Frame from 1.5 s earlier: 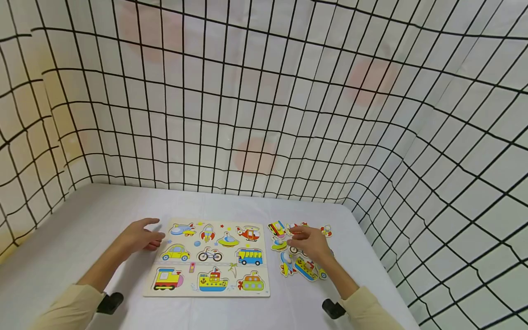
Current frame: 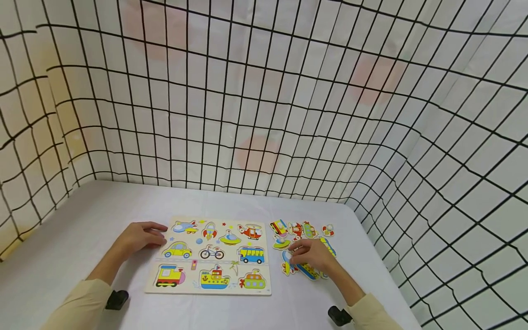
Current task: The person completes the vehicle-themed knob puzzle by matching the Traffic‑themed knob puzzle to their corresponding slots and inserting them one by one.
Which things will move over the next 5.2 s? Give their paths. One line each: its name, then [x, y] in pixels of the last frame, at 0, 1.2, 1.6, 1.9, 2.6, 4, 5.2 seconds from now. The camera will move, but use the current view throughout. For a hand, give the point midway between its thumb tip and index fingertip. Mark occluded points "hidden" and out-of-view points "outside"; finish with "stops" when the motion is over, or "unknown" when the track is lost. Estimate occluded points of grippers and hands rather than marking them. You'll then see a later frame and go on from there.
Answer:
blue and yellow airplane puzzle piece: [289, 263] [289, 262] [288, 262] [286, 260] [268, 245] [210, 230] [196, 233]
right hand: [293, 254] [293, 260] [293, 259] [291, 256] [273, 240] [216, 226] [200, 230]

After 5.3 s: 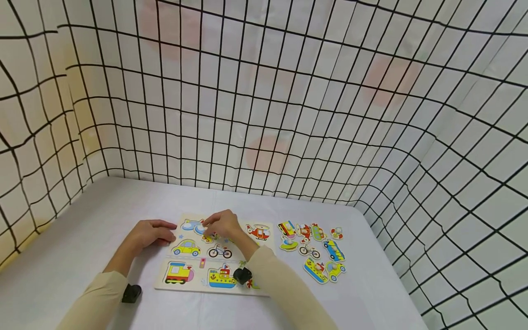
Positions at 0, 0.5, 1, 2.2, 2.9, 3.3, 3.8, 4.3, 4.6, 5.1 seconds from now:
blue and yellow airplane puzzle piece: [204, 231] [203, 230] [197, 227] stops
right hand: [208, 229] [208, 229] [201, 224] [197, 221] [208, 220] [228, 222] [254, 218] [281, 216] [302, 212] [331, 213]

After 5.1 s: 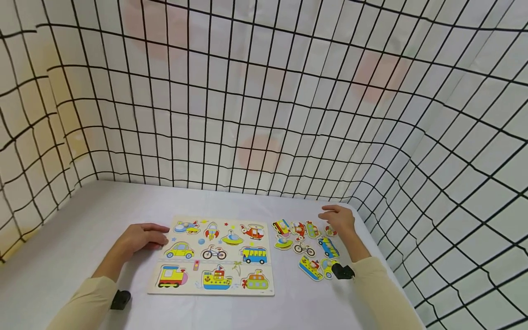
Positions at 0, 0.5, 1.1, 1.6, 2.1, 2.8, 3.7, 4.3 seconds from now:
red and white rocket puzzle piece: [330, 231] [330, 231] [330, 231] [330, 230] [330, 229] [317, 222] [267, 217] [233, 224]
right hand: [325, 210] [335, 222] [336, 226] [335, 228] [334, 227] [321, 217] [270, 214] [236, 220]

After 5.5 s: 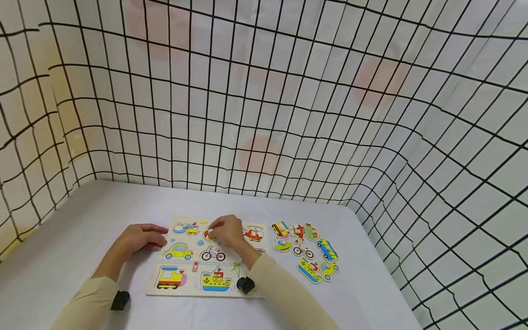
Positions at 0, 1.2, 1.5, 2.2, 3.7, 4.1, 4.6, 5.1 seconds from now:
right hand: [213, 231] [228, 224] [247, 218] [278, 224] [285, 243] [285, 243] [285, 243] [281, 239]

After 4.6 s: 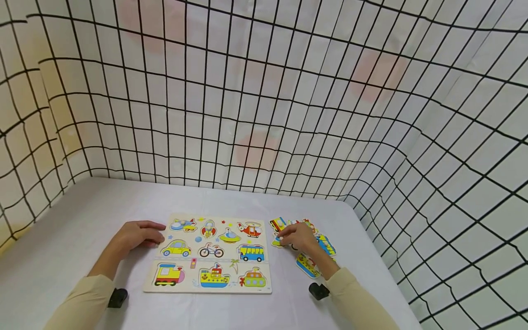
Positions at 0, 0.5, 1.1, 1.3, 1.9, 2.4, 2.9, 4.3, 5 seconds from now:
yellow flying saucer puzzle piece: [280, 241] [276, 238] [253, 237] [246, 238] [234, 237] stops
right hand: [283, 239] [279, 235] [257, 234] [250, 236] [238, 235] [234, 234] [233, 235] [244, 227] [275, 219]

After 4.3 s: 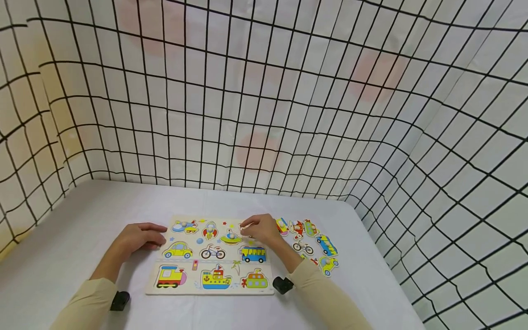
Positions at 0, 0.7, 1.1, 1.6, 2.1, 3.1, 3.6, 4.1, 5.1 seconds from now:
red helicopter puzzle piece: [298, 228] [298, 228] [298, 228] [297, 229] [297, 229] [297, 229] [296, 227] [282, 225] [258, 233]
right hand: [245, 228] [276, 220] [293, 220] [300, 223] [299, 225] [299, 227] [299, 223] [285, 224] [263, 233]

